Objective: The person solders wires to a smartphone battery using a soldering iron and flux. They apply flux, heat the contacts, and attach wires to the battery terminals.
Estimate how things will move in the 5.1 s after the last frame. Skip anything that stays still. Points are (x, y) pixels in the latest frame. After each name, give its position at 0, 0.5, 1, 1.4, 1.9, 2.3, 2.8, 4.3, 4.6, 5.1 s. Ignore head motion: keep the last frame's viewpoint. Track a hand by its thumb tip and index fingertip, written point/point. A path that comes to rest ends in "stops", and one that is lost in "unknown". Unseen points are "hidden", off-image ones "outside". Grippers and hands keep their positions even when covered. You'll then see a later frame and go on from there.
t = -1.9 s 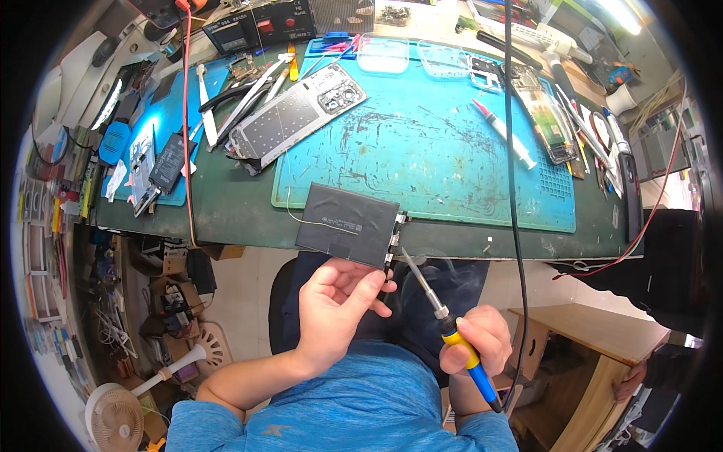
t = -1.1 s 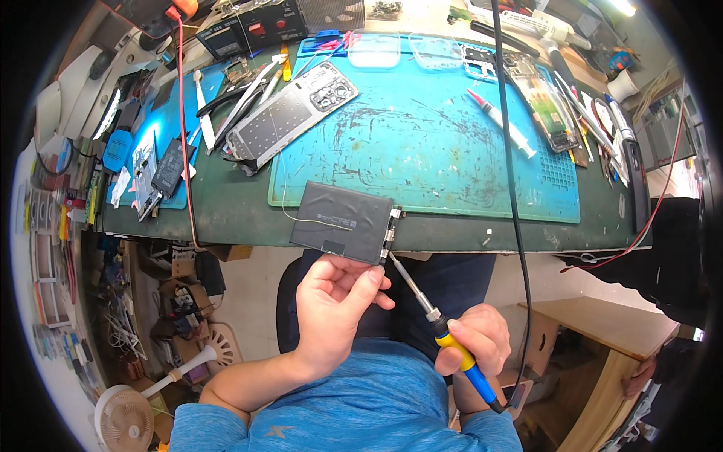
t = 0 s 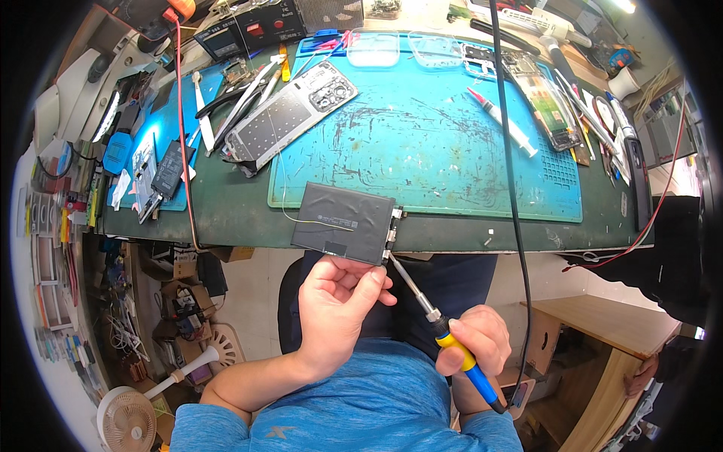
black smartphone battery: (343, 224) (344, 224) (344, 224) (343, 223) (343, 224) (343, 224) (343, 224) (338, 217) (339, 216) (342, 199)
blue and yellow soldering iron: (442, 329) (440, 328) (437, 328) (437, 329) (437, 330) (436, 329) (437, 331) (483, 336) (486, 335) (494, 336)
left hand: (376, 272)/(373, 264) (378, 273)/(374, 264) (378, 273)/(372, 263) (377, 273)/(373, 263) (378, 273)/(372, 264) (377, 273)/(372, 263) (376, 272)/(370, 263) (364, 266)/(356, 251) (356, 264)/(354, 245) (339, 241)/(341, 213)
right hand: (441, 345)/(451, 323) (439, 340)/(449, 322) (438, 342)/(449, 323) (437, 340)/(448, 322) (436, 340)/(447, 322) (434, 341)/(447, 322) (435, 343)/(448, 325) (483, 370)/(494, 330) (477, 358)/(499, 330) (484, 368)/(507, 331)

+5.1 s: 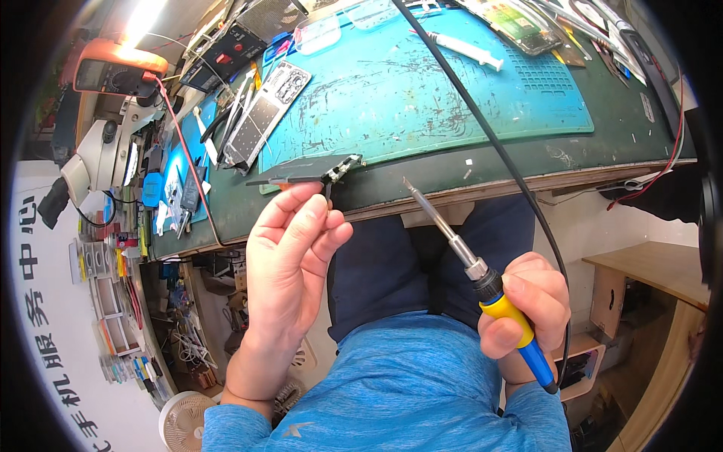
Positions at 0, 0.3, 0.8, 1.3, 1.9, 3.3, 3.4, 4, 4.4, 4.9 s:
black smartphone battery: (305, 171) (304, 169) (303, 167) (307, 170) (308, 169) (307, 167) (307, 167) (309, 171) (330, 186) (340, 188)
blue and yellow soldering iron: (488, 287) (485, 277) (464, 197) (462, 189) (456, 189) (456, 192) (456, 192) (480, 200) (528, 206) (541, 183)
right hand: (481, 330)/(505, 279) (477, 309)/(501, 262) (506, 176)/(477, 182) (505, 162)/(474, 176) (500, 162)/(468, 175) (500, 165)/(464, 179) (500, 165)/(464, 178) (522, 174)/(489, 191) (577, 190)/(538, 196) (590, 171)/(550, 175)

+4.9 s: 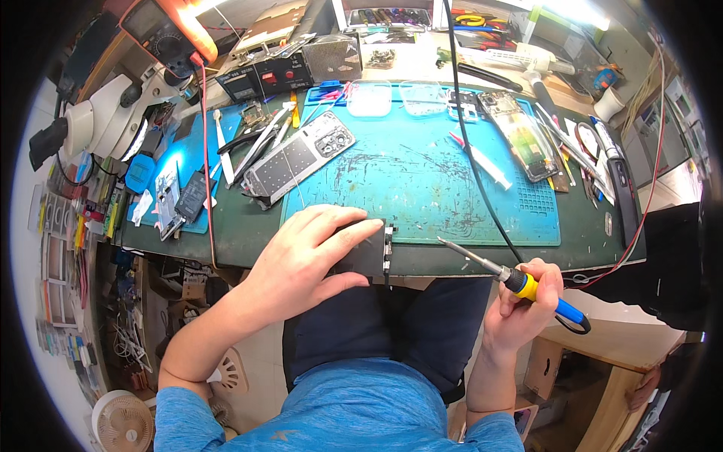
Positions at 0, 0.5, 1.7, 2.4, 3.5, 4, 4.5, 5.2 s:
black smartphone battery: (354, 249) (349, 254) (342, 267) (334, 260) (338, 263) (338, 264) (335, 261) (340, 267)
blue and yellow soldering iron: (514, 279) (512, 279) (480, 293) (411, 282) (405, 297) (408, 299) (455, 295) (447, 299)
left hand: (356, 290)/(376, 229) (351, 280)/(372, 261) (357, 305)/(360, 304) (350, 297)/(355, 289) (355, 300)/(364, 295) (367, 301)/(370, 293) (365, 292)/(369, 288) (372, 296)/(368, 289)
right hand: (551, 276)/(522, 274) (548, 277)/(522, 271) (511, 297)/(493, 286) (374, 308)/(369, 295) (373, 317)/(374, 312) (379, 319)/(379, 311) (452, 319)/(465, 289) (457, 312)/(461, 294)

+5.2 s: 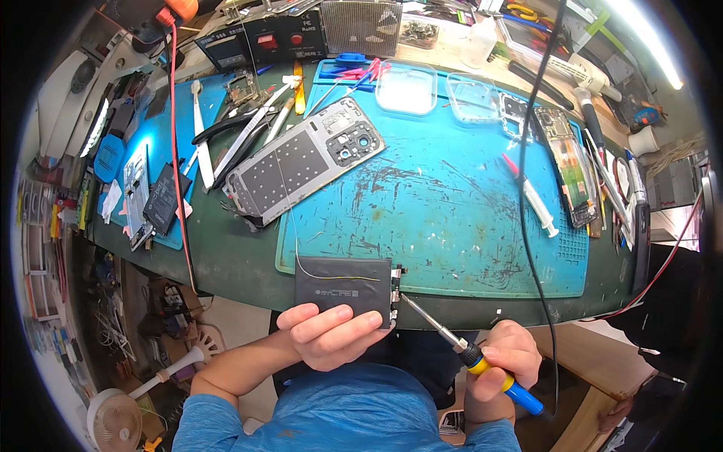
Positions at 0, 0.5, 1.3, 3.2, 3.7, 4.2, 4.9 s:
blue and yellow soldering iron: (471, 356) (467, 355) (465, 354) (453, 358) stops
right hand: (481, 375)/(485, 351) (478, 368)/(481, 349) (477, 366)/(479, 349) (461, 369)/(465, 356) (461, 368)/(466, 355) (457, 369)/(461, 356) (452, 369)/(459, 356)

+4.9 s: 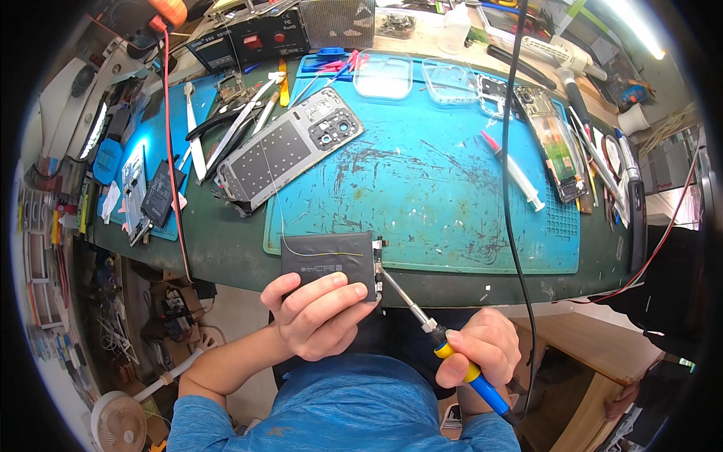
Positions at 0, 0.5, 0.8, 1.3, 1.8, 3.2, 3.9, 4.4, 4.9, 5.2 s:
black smartphone battery: (329, 267) (328, 267) (328, 267) (328, 263) (315, 266) (315, 261) (322, 264) stops
blue and yellow soldering iron: (438, 337) (438, 336) (438, 337) (449, 342) (459, 306) (478, 299) (468, 294) stops
left hand: (360, 304)/(368, 300) (359, 304)/(367, 299) (356, 305)/(366, 299) (351, 305)/(366, 298) (325, 311)/(351, 305) (331, 280)/(337, 287) (332, 284)/(342, 289) (330, 285)/(343, 290) (333, 289)/(343, 290) (335, 290)/(341, 288)
right hand: (442, 349)/(450, 335) (443, 346)/(449, 334) (444, 347)/(449, 334) (454, 357)/(460, 340) (416, 346)/(460, 318) (480, 307)/(490, 287) (472, 300)/(481, 285) (468, 301)/(479, 285) stops

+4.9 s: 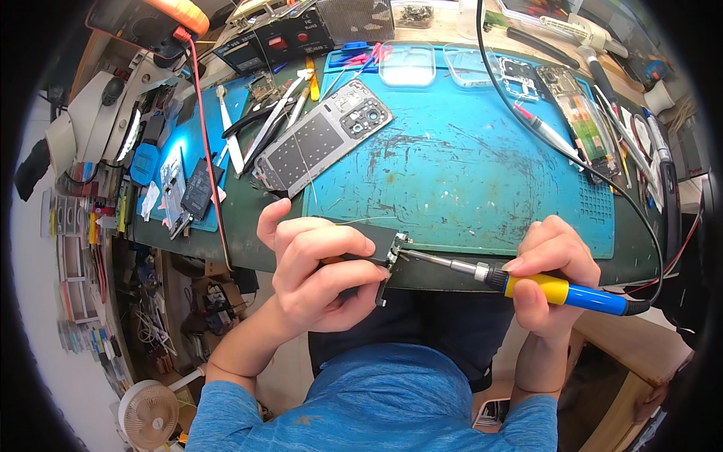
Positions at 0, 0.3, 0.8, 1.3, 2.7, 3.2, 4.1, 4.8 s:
black smartphone battery: (361, 247) (361, 247) (364, 246) (363, 245) (365, 246) (387, 250) (375, 252) (369, 270)
blue and yellow soldering iron: (498, 279) (497, 281) (492, 296) (487, 305) (545, 254) (483, 248) (508, 272) (505, 261)
left hand: (368, 273)/(377, 273) (370, 274)/(375, 271) (374, 268)/(373, 269) (371, 265)/(375, 267) (346, 269)/(388, 204) (395, 276)/(399, 191) (388, 279)/(400, 204) (374, 299)/(398, 266)
right hand: (500, 286)/(512, 268) (500, 289)/(511, 272) (485, 321)/(504, 289) (476, 334)/(498, 300) (495, 303)/(534, 260) (410, 299)/(450, 269) (446, 322)/(481, 282) (474, 303)/(506, 263)

